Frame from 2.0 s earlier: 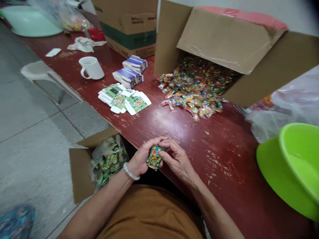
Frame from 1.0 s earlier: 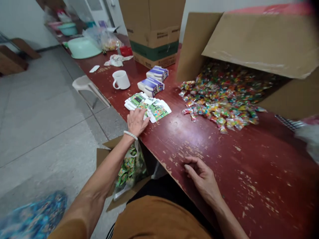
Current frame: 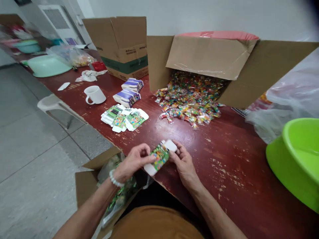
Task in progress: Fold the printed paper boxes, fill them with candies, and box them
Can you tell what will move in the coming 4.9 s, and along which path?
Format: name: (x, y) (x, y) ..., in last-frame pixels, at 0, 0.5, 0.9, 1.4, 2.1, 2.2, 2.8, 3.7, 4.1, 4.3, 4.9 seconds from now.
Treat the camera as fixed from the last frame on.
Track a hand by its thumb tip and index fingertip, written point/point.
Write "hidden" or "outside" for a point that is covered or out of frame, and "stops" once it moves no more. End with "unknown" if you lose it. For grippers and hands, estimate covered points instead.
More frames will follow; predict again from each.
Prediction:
green printed paper box: (159, 157) (158, 173) (162, 163) (164, 171) (158, 176) (157, 176) (155, 172) (140, 168) (142, 164) (148, 163) (153, 170)
wrapped candy: hidden hidden hidden hidden hidden hidden hidden (174, 131) (172, 141) (166, 146) hidden
left hand: (156, 155)/(149, 153) (166, 187)/(169, 185) (169, 171)/(168, 161) (165, 164)/(163, 156) (156, 152)/(168, 156) (156, 151)/(168, 155) (157, 150)/(166, 151) (143, 171)/(141, 168) (147, 163)/(148, 155) (152, 164)/(154, 157) (159, 172)/(161, 166)
right hand: (170, 151)/(172, 144) (163, 167)/(164, 145) (166, 159)/(166, 156) (171, 156)/(171, 160) (165, 162)/(163, 166) (164, 161)/(165, 165) (160, 161)/(160, 165) (176, 133)/(176, 133) (175, 143)/(175, 146) (168, 150)/(168, 147) (166, 163)/(156, 163)

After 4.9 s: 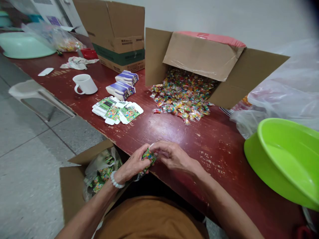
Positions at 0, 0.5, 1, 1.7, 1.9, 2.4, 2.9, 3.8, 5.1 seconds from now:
green printed paper box: (149, 158) (150, 161) (148, 161) (147, 163) (148, 162) (144, 168) hidden hidden hidden
bunch of flat green box blanks: (130, 112) (130, 112) (130, 112) (130, 112) (130, 112) (130, 112) (130, 112) (135, 112) (135, 117)
left hand: (153, 162)/(155, 156) (151, 146)/(157, 153) (151, 144)/(154, 148) (144, 142)/(157, 144) (143, 141)/(156, 143) (143, 149)/(149, 149) (88, 155)/(91, 153) (143, 115)/(138, 112) (146, 134)/(143, 134)
right hand: (160, 154)/(151, 153) (156, 149)/(156, 141) (156, 144)/(154, 142) (152, 150)/(152, 153) (150, 148)/(153, 151) (143, 175)/(140, 154) (149, 161)/(149, 146) (150, 157)/(145, 154) (158, 143)/(160, 136)

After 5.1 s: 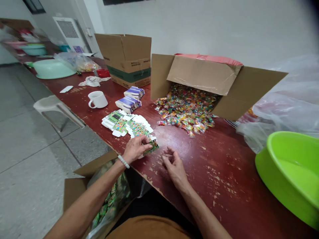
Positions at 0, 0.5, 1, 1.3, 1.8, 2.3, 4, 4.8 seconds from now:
green printed paper box: (150, 146) (156, 174) (159, 167) (160, 169) (157, 184) (160, 172) (162, 179) (163, 175)
left hand: (151, 146)/(148, 146) (158, 182)/(167, 180) (165, 173)/(170, 172) (163, 174)/(163, 186) (164, 174)/(169, 191) (171, 175)/(171, 181) (161, 155)/(172, 159) (166, 156)/(168, 156)
right hand: (162, 156)/(164, 148) (163, 157)/(160, 150) (164, 163)/(169, 149) (165, 168)/(163, 163) (166, 175)/(167, 174) (166, 165)/(165, 163) (169, 164)/(167, 167) (169, 159)/(166, 158)

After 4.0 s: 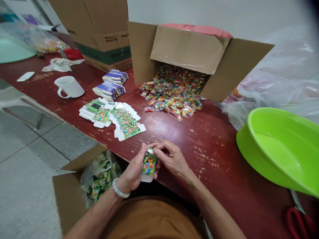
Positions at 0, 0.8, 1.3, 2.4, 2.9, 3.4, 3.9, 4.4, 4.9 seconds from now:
green printed paper box: (149, 165) (150, 162) (143, 160) (153, 168) (151, 166) stops
wrapped candy: hidden hidden (181, 116) (161, 158) hidden hidden hidden hidden hidden
yellow wrapped candy: hidden hidden (176, 116) (159, 133) stops
green wrapped candy: hidden hidden (192, 114) (188, 128) stops
left hand: (146, 143)/(159, 145) (152, 143)/(155, 143) (148, 155)/(145, 146) (161, 169)/(162, 158) (149, 148)/(160, 157) (149, 147)/(160, 157) (153, 150)/(160, 152) (146, 145)/(162, 146) (148, 148)/(155, 146)
right hand: (155, 150)/(153, 154) (155, 145)/(152, 145) (176, 119)/(178, 113) (159, 151)/(160, 143) (159, 150)/(159, 145) (157, 154)/(155, 147) (155, 154)/(155, 153) (153, 153)/(155, 157) (146, 178)/(147, 154)

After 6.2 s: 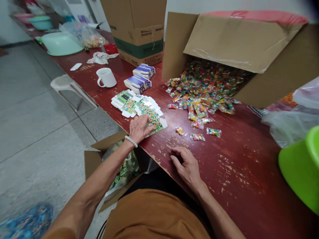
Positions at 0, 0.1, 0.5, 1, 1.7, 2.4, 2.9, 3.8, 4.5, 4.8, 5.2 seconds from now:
green printed paper box: (155, 127) (155, 126) (164, 168) (167, 157) (171, 162) (171, 166) (169, 168) (173, 168) (167, 155) (163, 144) (172, 153)
wrapped candy: (197, 137) (197, 137) (197, 137) (197, 137) (197, 137) (197, 137) (197, 137) (197, 137) (196, 134) (198, 141) (189, 148)
left hand: (156, 125)/(150, 122) (158, 130)/(152, 129) (169, 177)/(178, 181) (179, 164)/(175, 165) (173, 153)/(170, 145) (175, 156)/(172, 150) (173, 149)/(178, 149) (177, 150)/(179, 146) (173, 150)/(168, 143) (166, 138)/(160, 130) (169, 154)/(165, 142)
right hand: (173, 156)/(171, 151) (175, 151)/(177, 143) (170, 152)/(167, 147) (169, 154)/(170, 141) (178, 148)/(175, 152) (176, 154)/(178, 150) (177, 155)/(177, 156) (180, 154)/(183, 159) (196, 134)/(196, 131) (190, 142)/(193, 141) (183, 149)/(184, 143)

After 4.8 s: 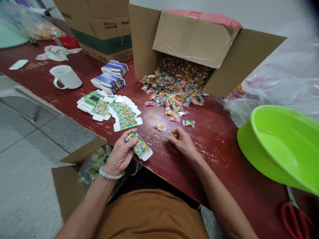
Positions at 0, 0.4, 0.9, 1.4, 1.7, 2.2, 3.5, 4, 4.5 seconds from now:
green printed paper box: (139, 145) (149, 152) (154, 162) (151, 164) (149, 164) (148, 163) hidden hidden hidden
green printed paper box: (128, 122) (128, 122) (128, 122) (128, 122) (128, 122) (128, 122) (128, 130) (144, 166) (147, 160)
wrapped candy: (174, 135) (166, 144) (160, 152) hidden hidden hidden hidden hidden hidden
left hand: (141, 138)/(136, 131) (146, 153)/(143, 143) (159, 162)/(162, 153) (154, 146)/(159, 153) (146, 141)/(161, 143) (149, 147)/(157, 142) (132, 124)/(124, 126) (147, 167)/(159, 172) (152, 170)/(158, 167)
right hand: (167, 137)/(170, 136) (161, 146)/(162, 140) (163, 144)/(161, 139) (158, 150)/(156, 150) (155, 151)/(155, 153) (150, 163)/(149, 156) (164, 149)/(164, 147) (153, 147)/(150, 144) (157, 155)/(158, 136)

